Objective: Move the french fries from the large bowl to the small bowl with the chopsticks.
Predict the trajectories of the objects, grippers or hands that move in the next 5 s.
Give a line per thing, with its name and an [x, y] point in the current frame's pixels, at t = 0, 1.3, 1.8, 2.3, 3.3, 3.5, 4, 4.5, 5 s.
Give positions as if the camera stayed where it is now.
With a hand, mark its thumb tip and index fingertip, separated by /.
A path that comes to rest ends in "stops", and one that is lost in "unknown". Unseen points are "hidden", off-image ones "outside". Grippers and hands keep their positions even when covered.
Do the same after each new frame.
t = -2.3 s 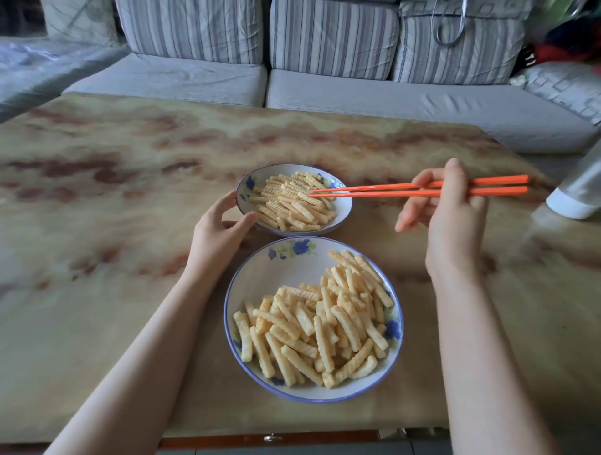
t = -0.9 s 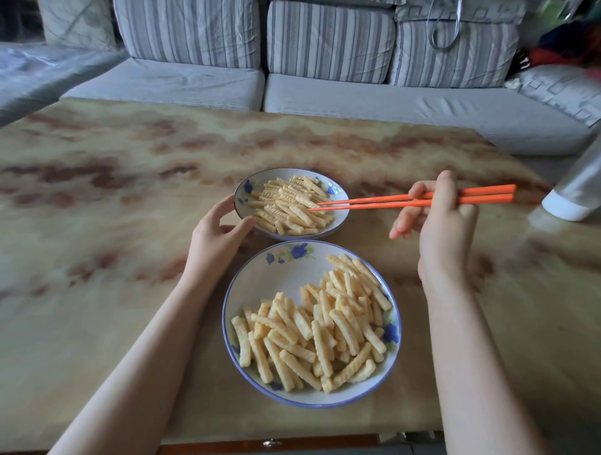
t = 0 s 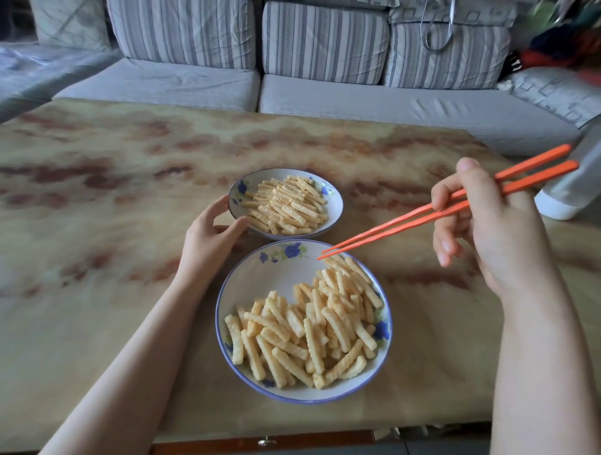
orange chopsticks: [449, 205] [384, 196] [424, 195] [460, 206] [437, 197] [426, 191] [385, 193] [457, 203] [453, 214]
french fry: hidden hidden hidden hidden [309, 227] [311, 201] hidden hidden hidden
right hand: [461, 160]/[436, 209] [406, 169]/[377, 197] [448, 160]/[419, 195] [467, 161]/[444, 210] [466, 157]/[436, 194] [457, 159]/[419, 191] [408, 163]/[378, 195] [471, 159]/[444, 204] [460, 172]/[439, 217]

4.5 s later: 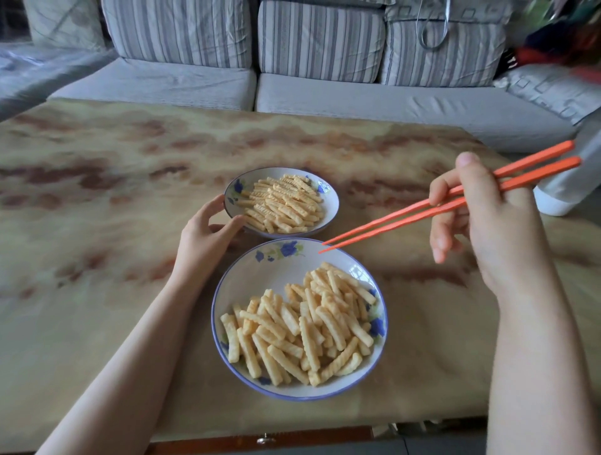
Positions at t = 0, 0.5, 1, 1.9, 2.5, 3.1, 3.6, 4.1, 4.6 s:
orange chopsticks: [451, 199] [447, 210] [435, 188] [427, 192] [449, 219] [417, 201] [392, 211] [402, 198] [400, 198]
french fry: hidden [333, 281] [311, 209] hidden hidden hidden hidden hidden hidden
french fry: hidden hidden hidden hidden hidden [284, 249] [272, 260] [273, 228] hidden
french fry: hidden hidden hidden hidden hidden [294, 252] [296, 273] stops
right hand: [464, 155]/[438, 200] [453, 168]/[433, 213] [463, 153]/[430, 187] [449, 158]/[420, 192] [460, 172]/[445, 215] [447, 160]/[421, 196] [408, 166]/[387, 208] [430, 161]/[407, 194] [424, 171]/[394, 199]

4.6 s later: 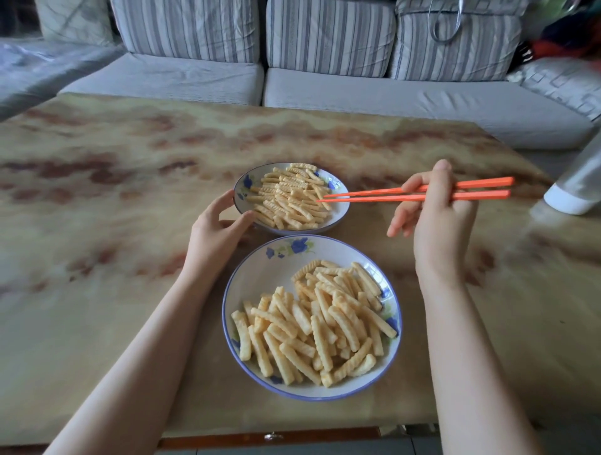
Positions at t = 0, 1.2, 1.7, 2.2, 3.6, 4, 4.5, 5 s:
orange chopsticks: [415, 194] [452, 191] [442, 191] [456, 209] [438, 193] [462, 210] [460, 196] [412, 192]
french fry: [305, 270] [327, 203] [325, 202] [325, 199] hidden hidden hidden hidden
french fry: hidden hidden hidden hidden [322, 271] [322, 271] [320, 231] [309, 203]
right hand: [441, 166]/[409, 195] [488, 166]/[458, 187] [475, 164]/[440, 190] [468, 164]/[444, 209] [465, 155]/[433, 191] [479, 163]/[455, 208] [484, 156]/[456, 192] [441, 163]/[407, 192]

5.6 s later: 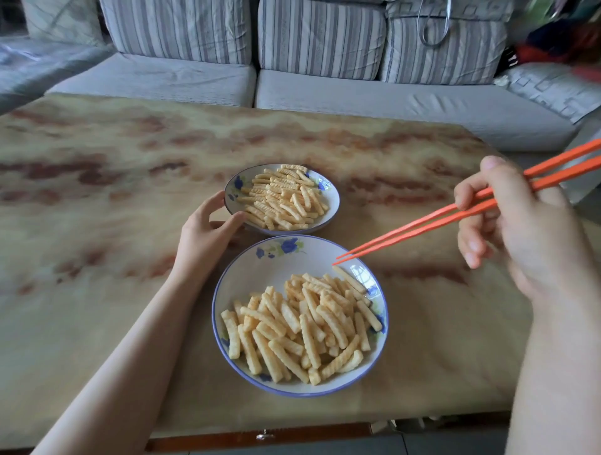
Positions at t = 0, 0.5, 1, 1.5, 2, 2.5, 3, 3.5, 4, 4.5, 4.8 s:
orange chopsticks: [470, 205] [454, 203] [411, 194] [418, 199] [432, 221] [418, 194] [371, 193] [429, 210] [418, 200] [386, 185] [381, 185]
french fry: [349, 279] [326, 249] [312, 200] hidden hidden hidden hidden hidden hidden hidden hidden
french fry: hidden hidden hidden hidden [318, 280] [293, 218] hidden hidden hidden hidden hidden
french fry: hidden hidden hidden hidden hidden [311, 276] [311, 276] [311, 276] [302, 235] [302, 183] hidden
right hand: [488, 157]/[467, 204] [474, 159]/[450, 200] [440, 168]/[407, 192] [446, 160]/[422, 194] [445, 172]/[434, 218] [450, 161]/[425, 189] [393, 165]/[363, 193] [449, 165]/[428, 205] [447, 163]/[426, 193] [415, 163]/[382, 184] [405, 161]/[374, 184]

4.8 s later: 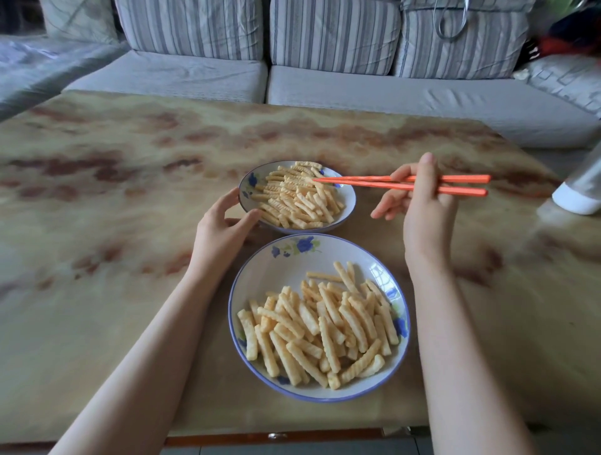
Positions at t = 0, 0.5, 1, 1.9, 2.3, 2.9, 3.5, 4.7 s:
orange chopsticks: [402, 183] [439, 211] [442, 206] [449, 186] [457, 209] [457, 191] [433, 192] [480, 190]
french fry: [323, 276] [323, 276] [315, 248] [339, 195] [341, 196] hidden hidden hidden
french fry: hidden hidden [347, 276] [347, 276] [347, 276] [324, 226] [336, 202] hidden
french fry: hidden hidden [335, 275] [335, 275] [335, 275] [335, 275] [335, 275] [344, 191]
right hand: [428, 158]/[395, 182] [464, 162]/[442, 205] [473, 162]/[455, 195] [479, 158]/[444, 186] [475, 158]/[455, 207] [489, 155]/[468, 184] [464, 167]/[428, 191] [517, 165]/[500, 181]

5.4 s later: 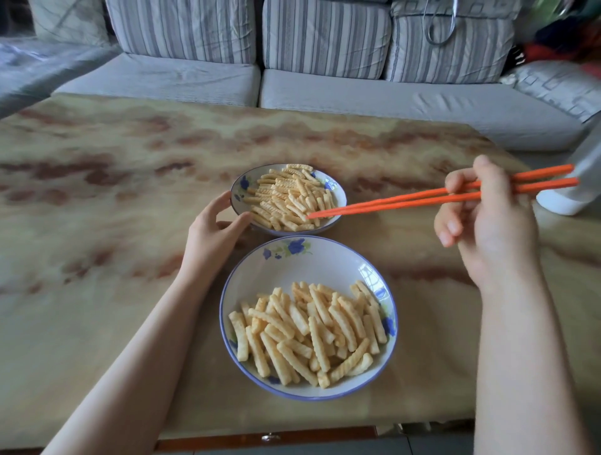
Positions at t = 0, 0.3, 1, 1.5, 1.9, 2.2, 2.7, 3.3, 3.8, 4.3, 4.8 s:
orange chopsticks: [442, 195] [448, 222] [443, 210] [419, 195] [451, 201] [461, 219] [452, 208] [413, 190] [443, 203] [443, 216] [425, 186]
french fry: hidden hidden [321, 239] [320, 204] hidden hidden hidden hidden hidden hidden hidden
french fry: hidden hidden hidden hidden hidden hidden [324, 262] [311, 196] hidden hidden hidden
french fry: hidden hidden hidden hidden hidden hidden [340, 271] [340, 271] [340, 271] [325, 270] [303, 184]
right hand: [474, 159]/[454, 191] [475, 171]/[464, 210] [480, 170]/[472, 194] [448, 168]/[417, 192] [479, 155]/[459, 195] [477, 163]/[463, 212] [482, 162]/[470, 197] [443, 167]/[413, 188] [469, 161]/[453, 197] [462, 171]/[448, 210] [457, 161]/[432, 183]

